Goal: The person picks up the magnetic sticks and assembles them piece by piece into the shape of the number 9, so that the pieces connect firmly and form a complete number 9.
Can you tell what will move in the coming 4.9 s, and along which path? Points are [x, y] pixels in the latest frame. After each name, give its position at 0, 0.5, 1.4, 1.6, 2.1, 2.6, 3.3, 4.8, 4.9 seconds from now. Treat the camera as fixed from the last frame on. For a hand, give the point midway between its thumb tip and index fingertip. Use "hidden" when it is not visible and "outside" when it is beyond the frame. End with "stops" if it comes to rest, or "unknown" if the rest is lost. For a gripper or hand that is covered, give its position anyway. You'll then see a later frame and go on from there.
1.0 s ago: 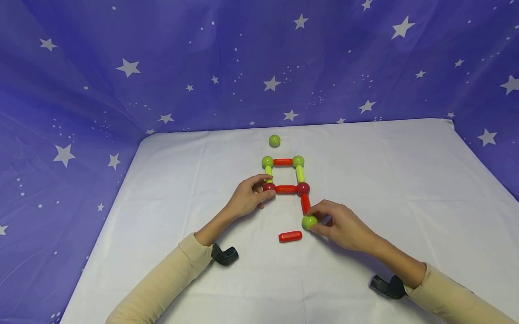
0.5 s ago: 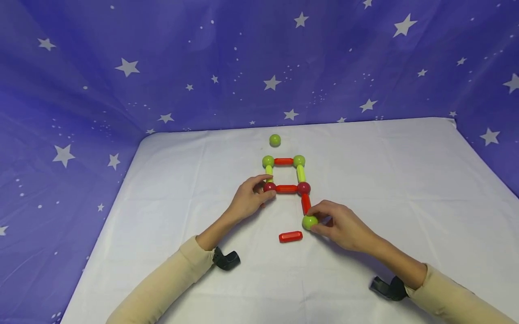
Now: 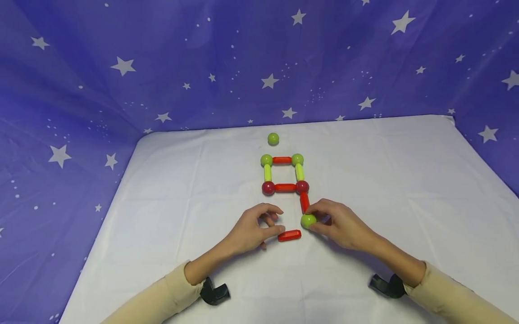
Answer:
red magnetic stick: [289, 236] [289, 235] [283, 223] [285, 221] [290, 222] stops
left hand: [282, 222] [288, 234] [284, 227] [286, 225] [290, 224] [289, 225] [288, 225] [272, 131] [273, 133]

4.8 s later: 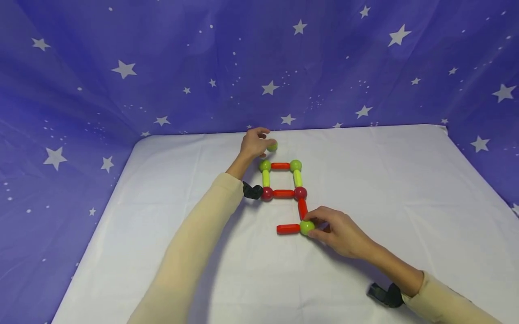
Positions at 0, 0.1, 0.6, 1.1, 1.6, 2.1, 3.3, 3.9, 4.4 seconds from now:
green magnetic ball: [272, 146] [272, 145] [271, 144] [272, 144] [272, 147] [269, 163] [266, 230] stops
left hand: [271, 137] [272, 138] [273, 142] [273, 141] [273, 145] [271, 161] [268, 233] stops

